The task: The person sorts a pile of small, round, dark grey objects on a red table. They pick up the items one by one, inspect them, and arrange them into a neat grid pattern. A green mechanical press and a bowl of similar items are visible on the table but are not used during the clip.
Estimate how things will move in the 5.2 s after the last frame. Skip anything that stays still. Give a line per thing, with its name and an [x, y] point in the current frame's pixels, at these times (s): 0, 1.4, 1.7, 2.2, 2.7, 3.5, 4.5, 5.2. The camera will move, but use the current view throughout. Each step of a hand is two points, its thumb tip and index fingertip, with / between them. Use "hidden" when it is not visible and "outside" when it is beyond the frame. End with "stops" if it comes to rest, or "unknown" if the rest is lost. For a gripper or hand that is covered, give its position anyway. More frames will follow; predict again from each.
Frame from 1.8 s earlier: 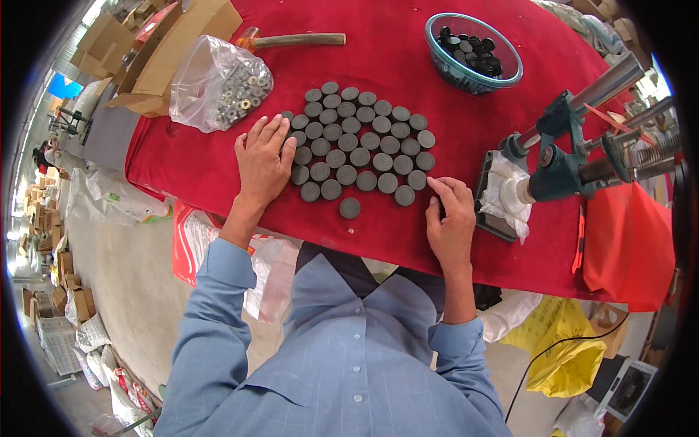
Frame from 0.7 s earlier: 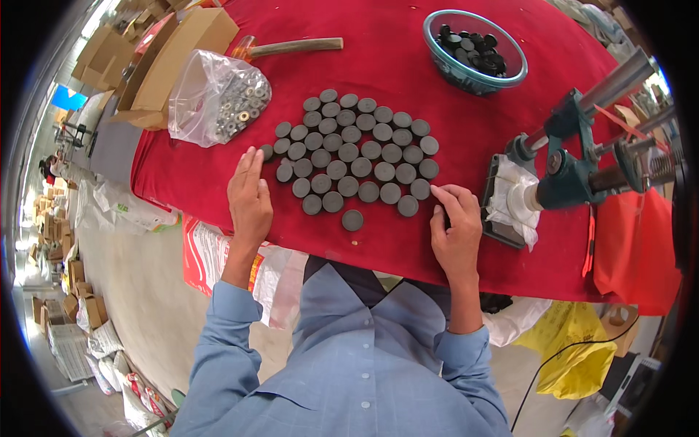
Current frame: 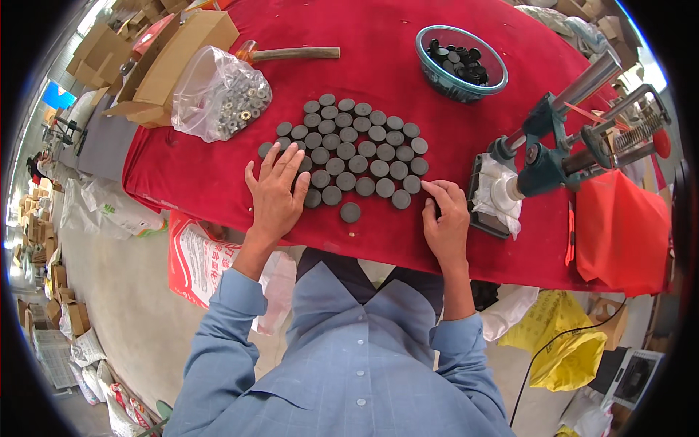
dark grey round disc: [351, 212] [351, 212] [351, 212] [351, 198] [353, 194] [351, 201] stops
left hand: [304, 174]/[300, 150] [306, 138]/[308, 121] [332, 209]/[331, 192] [353, 210]/[359, 193] [347, 214]/[359, 187] [375, 291]/[382, 282] [333, 219]/[335, 193] [270, 165]/[254, 140]
right hand: [430, 201]/[426, 184] [423, 201]/[420, 185] [427, 197]/[423, 183] [433, 192]/[427, 179] [429, 187]/[425, 175] [398, 198]/[395, 178] [401, 203]/[405, 181] [413, 145]/[423, 117]

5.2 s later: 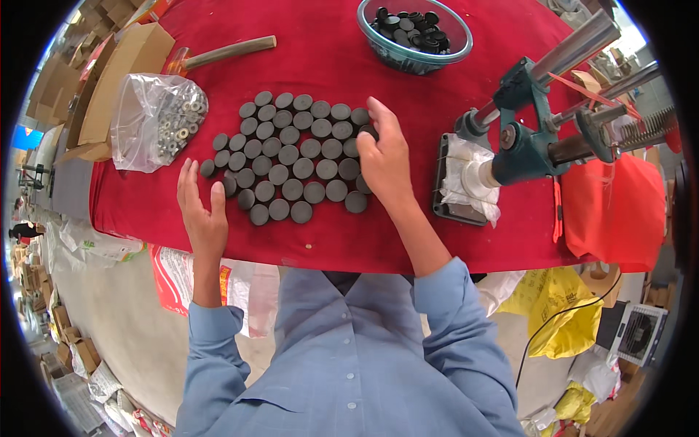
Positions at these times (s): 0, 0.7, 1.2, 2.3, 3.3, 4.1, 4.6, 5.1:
left hand: [215, 184]/[194, 160] [338, 169]/[334, 131] [343, 171]/[337, 135] [322, 180]/[322, 144] [267, 211]/[255, 178] [300, 213]/[293, 176] [311, 211]/[308, 174] [230, 198]/[215, 168]
right hand: [364, 133]/[372, 99] [375, 167]/[376, 139] [371, 171]/[375, 140] stops

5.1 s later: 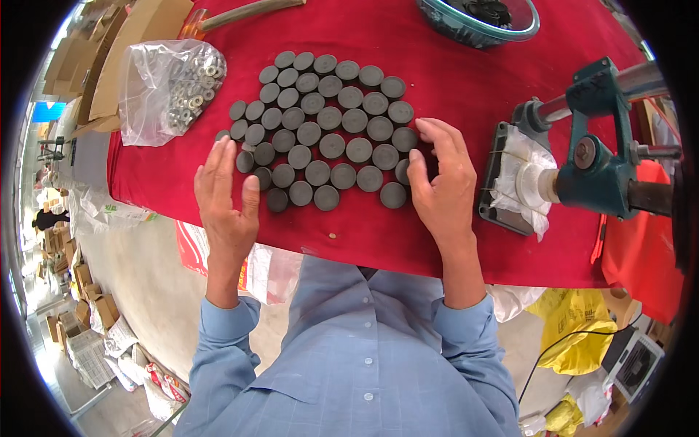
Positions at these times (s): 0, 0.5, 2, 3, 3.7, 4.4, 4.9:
cluster of dark grey round discs: [321, 129] [321, 129] [323, 132] [325, 121] [328, 125] [334, 126] [338, 127]
dark grey round disc: [327, 198] [327, 198] [327, 198] [338, 178] [341, 185] stops
left hand: [247, 174]/[231, 141] [264, 197]/[244, 161] [319, 235]/[263, 134] [282, 146]/[242, 100] [269, 111]/[242, 78] [299, 85]/[290, 44] [334, 83]/[341, 40]
right hand: [417, 154]/[420, 123] [419, 155]/[420, 126] [349, 219]/[378, 125] [344, 192]/[385, 109] [386, 150]/[412, 111] [403, 140]/[425, 109] [421, 133]/[437, 106]

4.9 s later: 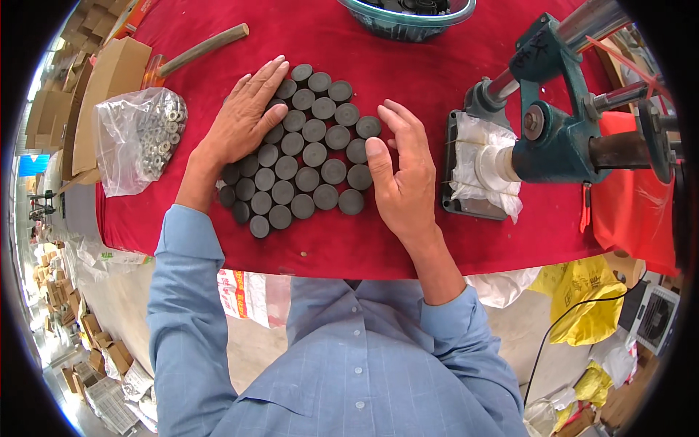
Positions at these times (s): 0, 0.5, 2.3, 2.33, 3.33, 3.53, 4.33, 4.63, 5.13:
cluster of dark grey round discs: [297, 147] [297, 147] [290, 148] [290, 148] [290, 148] [290, 148] [290, 148] [285, 147] [285, 137]
left hand: [285, 107]/[286, 63] [292, 111]/[297, 65] [254, 226]/[218, 193] [259, 228]/[222, 197] [282, 233]/[253, 196] [235, 198]/[211, 167] [252, 221]/[218, 186] [272, 232]/[225, 190] [281, 207]/[231, 173]
right hand: [368, 140]/[383, 109] [390, 130]/[397, 104] [387, 147]/[385, 113] [388, 147]/[385, 113] [391, 146]/[388, 114] [392, 147]/[390, 113] [375, 149]/[387, 113] [330, 214]/[352, 121] [340, 163]/[371, 104]

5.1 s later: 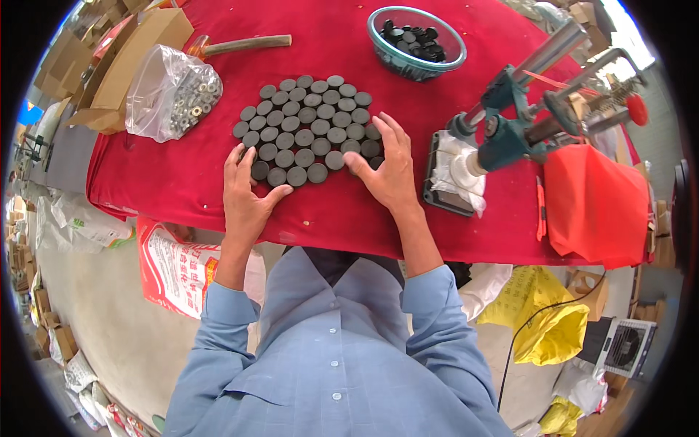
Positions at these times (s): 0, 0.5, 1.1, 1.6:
left hand: [286, 189]/[252, 149] [286, 179]/[262, 145] [271, 195]/[252, 173] [252, 186]/[247, 179]
right hand: [346, 159]/[378, 118] [370, 171]/[381, 145] [367, 208]/[377, 176] [369, 215]/[373, 184]

